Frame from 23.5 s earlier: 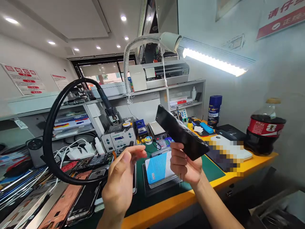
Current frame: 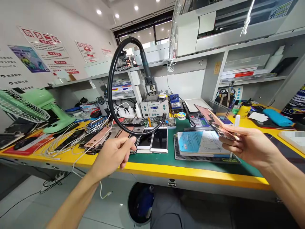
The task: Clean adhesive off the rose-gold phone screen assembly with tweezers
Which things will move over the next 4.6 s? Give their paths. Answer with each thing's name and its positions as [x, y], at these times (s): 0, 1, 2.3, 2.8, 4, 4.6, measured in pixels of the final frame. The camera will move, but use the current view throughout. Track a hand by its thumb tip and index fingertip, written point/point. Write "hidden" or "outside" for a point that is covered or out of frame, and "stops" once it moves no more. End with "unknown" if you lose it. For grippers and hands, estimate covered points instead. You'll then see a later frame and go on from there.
rose-gold phone screen assembly: [215, 124] [188, 113] [182, 118] [183, 118] [182, 116] [182, 115]
metal tweezers: [234, 135] hidden [208, 115] [217, 106] [205, 119] [205, 120]
left hand: [138, 138]/[133, 153] [178, 109]/[191, 109] [174, 111]/[188, 112] [176, 112]/[189, 113] [174, 111]/[187, 110] [174, 110]/[188, 109]
right hand: [222, 126]/[234, 132] [194, 113]/[204, 121] [199, 116]/[206, 127] [211, 105]/[209, 110] [200, 120]/[200, 122] [200, 122]/[201, 123]

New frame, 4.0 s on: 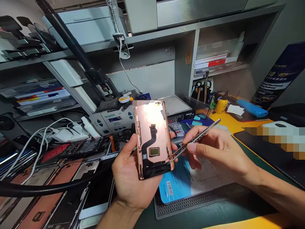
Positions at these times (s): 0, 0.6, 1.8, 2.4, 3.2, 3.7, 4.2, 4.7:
rose-gold phone screen assembly: [153, 139] [153, 139] [145, 138] [144, 137] [143, 136] [139, 135] stops
metal tweezers: [193, 141] [193, 141] [183, 141] [182, 140] [185, 141] stops
left hand: [137, 132]/[160, 125] [135, 132]/[162, 125] [128, 133]/[150, 123] [129, 131]/[146, 121] [127, 127]/[145, 118] [121, 127]/[144, 117] [115, 133]/[144, 121] [118, 129]/[145, 118]
right hand: [185, 144]/[187, 146] [186, 145]/[188, 147] [177, 140]/[176, 149] [175, 143]/[172, 146] [175, 143]/[174, 145] [175, 144]/[175, 145] [176, 143]/[174, 143] [176, 145]/[174, 140]

